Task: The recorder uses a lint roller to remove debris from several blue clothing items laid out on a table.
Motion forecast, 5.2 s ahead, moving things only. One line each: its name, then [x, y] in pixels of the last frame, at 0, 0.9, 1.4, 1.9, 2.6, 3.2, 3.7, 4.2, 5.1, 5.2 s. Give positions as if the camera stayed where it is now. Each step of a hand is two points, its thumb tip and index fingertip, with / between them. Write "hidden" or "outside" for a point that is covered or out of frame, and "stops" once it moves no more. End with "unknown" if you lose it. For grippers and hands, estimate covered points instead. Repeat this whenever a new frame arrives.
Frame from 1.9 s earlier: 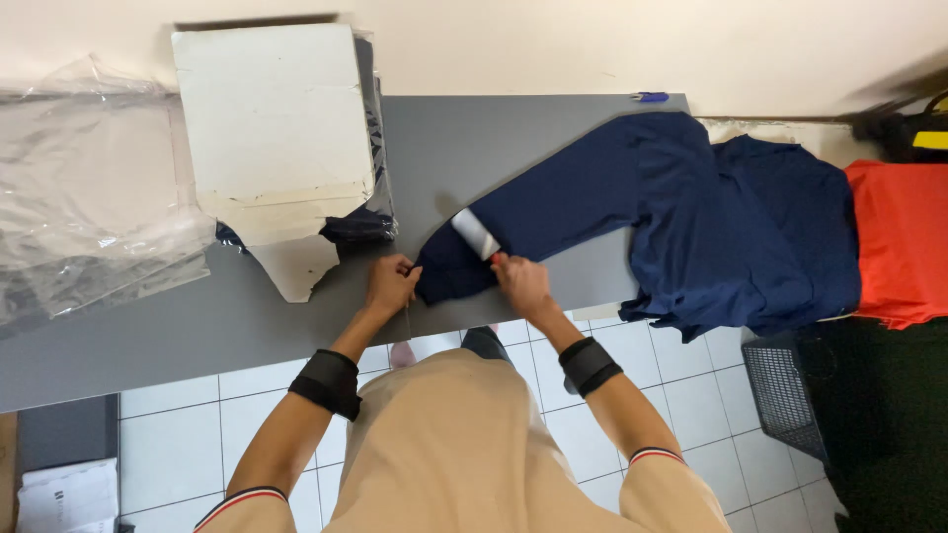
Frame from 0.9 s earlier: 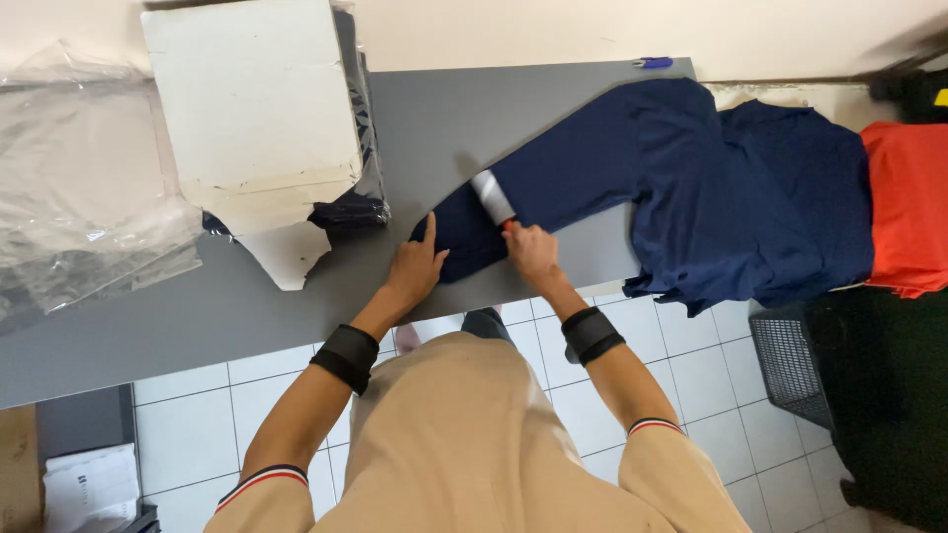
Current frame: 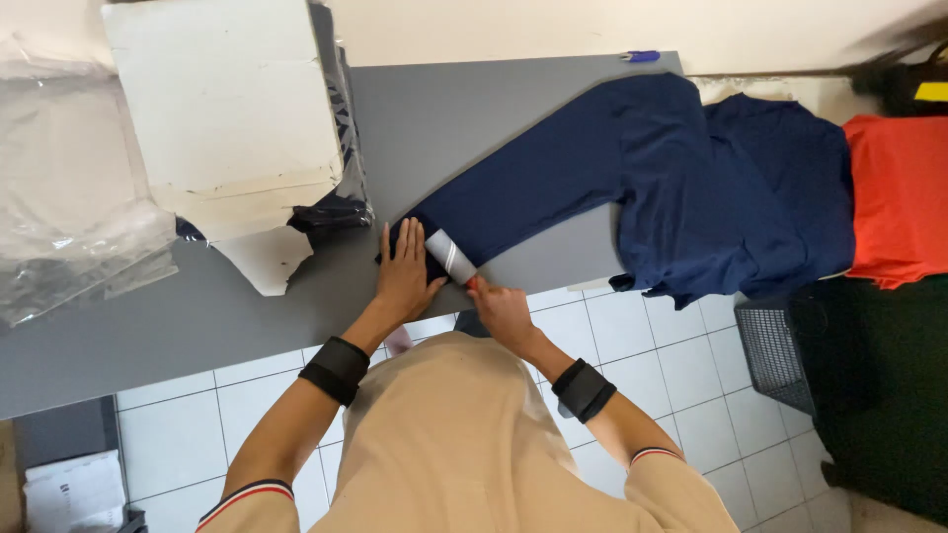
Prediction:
lint roller with red handle: [455, 262] [532, 240] [596, 146] [523, 204] [583, 134] [434, 247] [601, 170] [448, 264] [673, 149] [641, 141]
navy long-sleeve shirt: [684, 195] [684, 195] [684, 195] [684, 195] [684, 195] [684, 195] [684, 195] [684, 195] [672, 201] [666, 201]
left hand: [446, 280]/[419, 227] [457, 264]/[425, 235] [465, 259]/[427, 222] [465, 262]/[426, 223] [458, 267]/[422, 225] [443, 272]/[394, 221] [440, 275]/[393, 221] [440, 279]/[393, 220] [445, 294]/[405, 228] [438, 300]/[392, 243]
right hand: [472, 290]/[479, 279] [556, 263]/[560, 258] [604, 173]/[609, 177] [552, 222]/[555, 223] [590, 166]/[592, 170] [464, 273]/[467, 274] [590, 199]/[599, 198] [471, 292]/[481, 291] [666, 179]/[684, 167] [641, 171]/[658, 153]

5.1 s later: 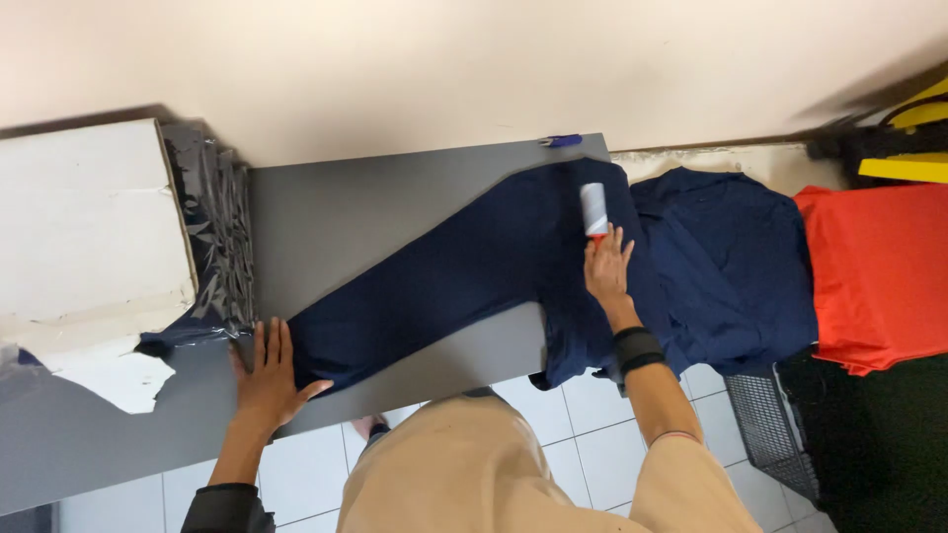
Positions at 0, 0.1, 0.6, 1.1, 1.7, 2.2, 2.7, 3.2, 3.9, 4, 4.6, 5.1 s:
lint roller with red handle: [594, 215] [562, 206] [374, 332] [327, 381] [601, 348] [645, 311] [609, 180] [569, 244] [632, 265] [637, 262] [658, 259] [568, 242]
navy long-sleeve shirt: [585, 274] [579, 274] [484, 301] [471, 327] [479, 328] [453, 291] [419, 268] [418, 267] [444, 280] [446, 281] [448, 297] [445, 306]
left hand: [333, 384]/[285, 319] [334, 386]/[283, 329] [308, 363]/[278, 358] [458, 298]/[446, 281] [531, 277]/[526, 266] [366, 165]/[368, 161] [289, 242]/[241, 217] [306, 331]/[288, 336] [314, 372]/[306, 372] [331, 332]/[314, 316] [349, 338]/[310, 297] [374, 280]/[341, 248]
right hand: [589, 245]/[607, 232] [564, 236]/[581, 218] [405, 352]/[397, 319] [365, 394]/[363, 369] [566, 372]/[591, 366] [629, 333]/[642, 328] [591, 220]/[618, 215] [554, 281]/[569, 283] [611, 284]/[604, 284] [614, 278]/[607, 277] [633, 287]/[655, 295] [562, 264]/[577, 249]

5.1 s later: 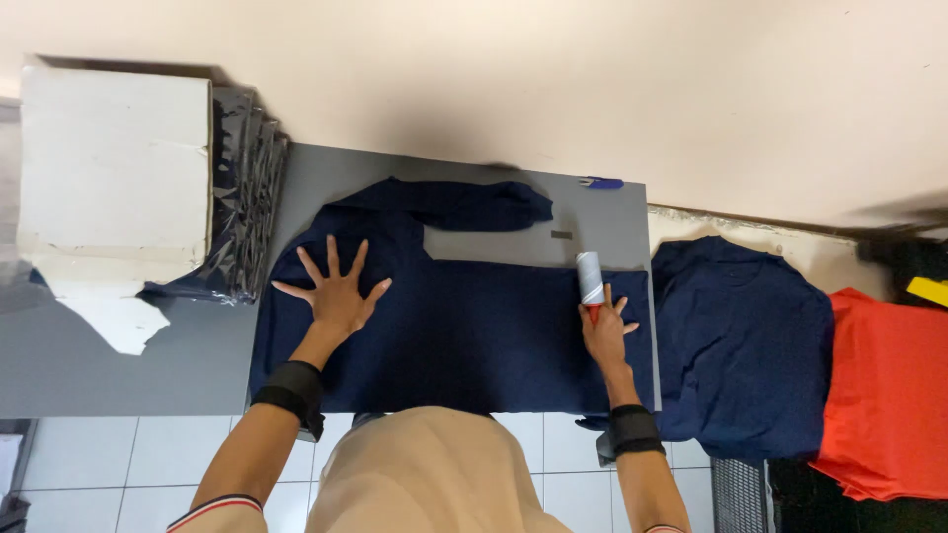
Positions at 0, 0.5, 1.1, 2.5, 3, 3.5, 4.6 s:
lint roller with red handle: [591, 284] [589, 207] [553, 195] [620, 191] [652, 201] [609, 209] [458, 339]
navy long-sleeve shirt: [452, 326] [460, 281] [457, 281] [469, 296] [472, 295] [471, 286] [455, 304]
left hand: [387, 283]/[363, 244] [398, 206]/[363, 172] [395, 204]/[362, 170] [434, 213]/[437, 198] [454, 197]/[452, 194] [468, 231]/[466, 207] [353, 283]/[316, 248]
right hand: [580, 305]/[599, 293] [579, 229]/[598, 212] [559, 215]/[568, 206] [613, 211]/[623, 205] [633, 218]/[649, 222] [607, 226]/[611, 211] [473, 369]/[478, 357]

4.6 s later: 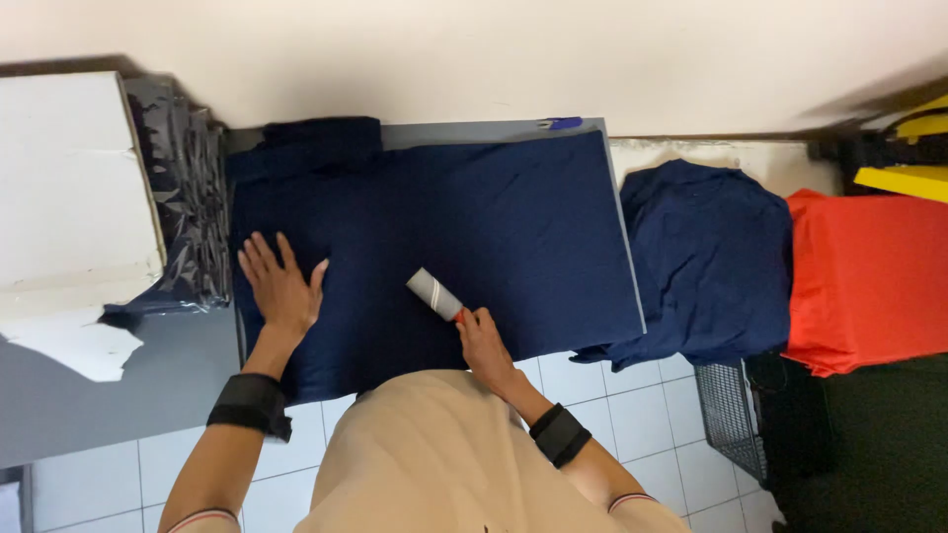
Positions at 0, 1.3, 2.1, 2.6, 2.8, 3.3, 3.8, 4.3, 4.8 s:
lint roller with red handle: [440, 298] [580, 231] [613, 247] [421, 282] [329, 336] [545, 257] [564, 263] [568, 194] [466, 247]
left hand: [323, 261]/[277, 232] [321, 281]/[274, 246] [320, 289]/[270, 253] [309, 336]/[278, 286] [302, 336]/[286, 290] [294, 336]/[284, 289] [302, 328]/[281, 298] [312, 315]/[275, 281] [311, 318]/[275, 281]
right hand: [460, 323]/[463, 311] [575, 265]/[587, 257] [608, 272]/[616, 273] [429, 315]/[438, 315] [351, 364]/[363, 357] [541, 284]/[549, 293] [561, 295]/[565, 301] [574, 225]/[576, 226] [497, 258]/[502, 256]

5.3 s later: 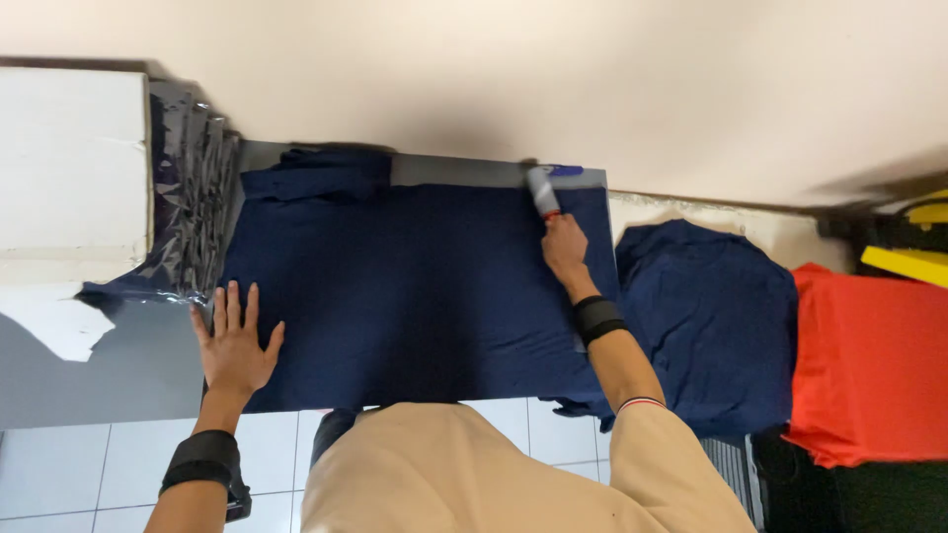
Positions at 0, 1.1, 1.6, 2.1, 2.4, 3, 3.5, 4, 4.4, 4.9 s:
lint roller with red handle: [544, 195] [462, 205] [292, 237] [330, 213] [266, 220] [376, 198] [390, 254] [523, 190] [479, 248] [628, 266]
left hand: [279, 324]/[250, 283] [283, 317]/[249, 278] [260, 332]/[241, 289] [253, 332]/[234, 290] [250, 332]/[230, 289] [247, 325]/[232, 285] [301, 275]/[290, 237] [331, 247]/[310, 206] [314, 268]/[283, 224] [298, 305]/[269, 264]
right hand: [546, 221]/[550, 224] [463, 233]/[470, 239] [306, 267]/[318, 271] [328, 252]/[338, 257] [274, 257]/[286, 260] [387, 240]/[393, 242] [417, 271]/[422, 263] [523, 222]/[527, 225] [495, 285]/[501, 286] [620, 293]/[625, 300]

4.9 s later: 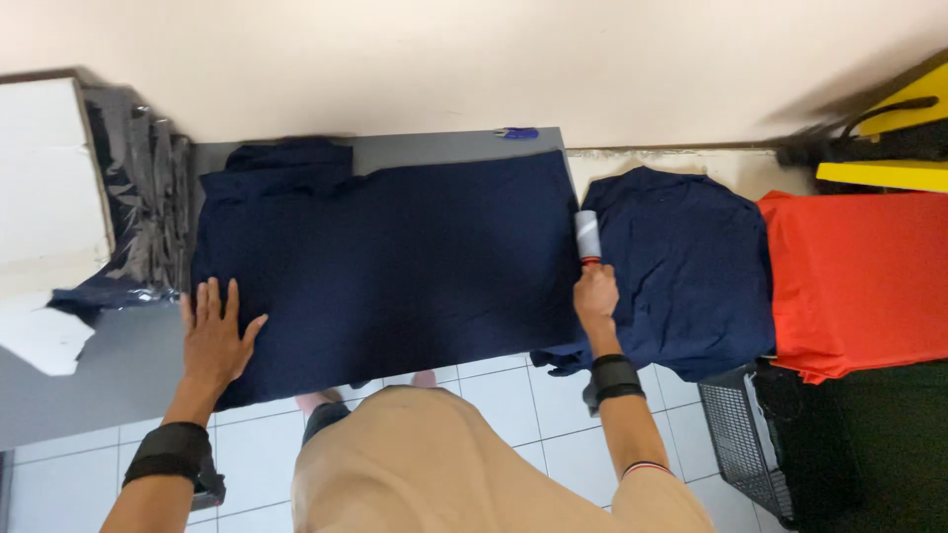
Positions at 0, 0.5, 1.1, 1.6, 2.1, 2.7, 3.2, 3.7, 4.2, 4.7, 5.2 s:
lint roller with red handle: [588, 240] [478, 250] [282, 326] [554, 293] [538, 285] [495, 192] [488, 167] [452, 179] [358, 350] [501, 303] [593, 295]
navy long-sleeve shirt: [388, 269] [388, 269] [388, 269] [388, 269] [388, 269] [379, 273] [384, 263] [385, 252] [368, 256] stops
left hand: [261, 315]/[228, 279] [242, 342]/[214, 299] [224, 343]/[212, 308] [219, 343]/[212, 311] [264, 340]/[243, 303] [279, 261]/[246, 221] [277, 228]/[242, 191] [275, 214]/[239, 176] [276, 353]/[248, 305] [269, 372]/[246, 313] [281, 386]/[240, 310]
right hand: [584, 267]/[590, 273] [477, 280]/[487, 286] [298, 355]/[309, 356] [542, 321]/[549, 329] [548, 311]/[560, 298] [509, 216]/[516, 193] [502, 190]/[508, 168] [466, 215]/[472, 205] [369, 382]/[382, 369] [502, 337]/[510, 340] [586, 331]/[596, 323]

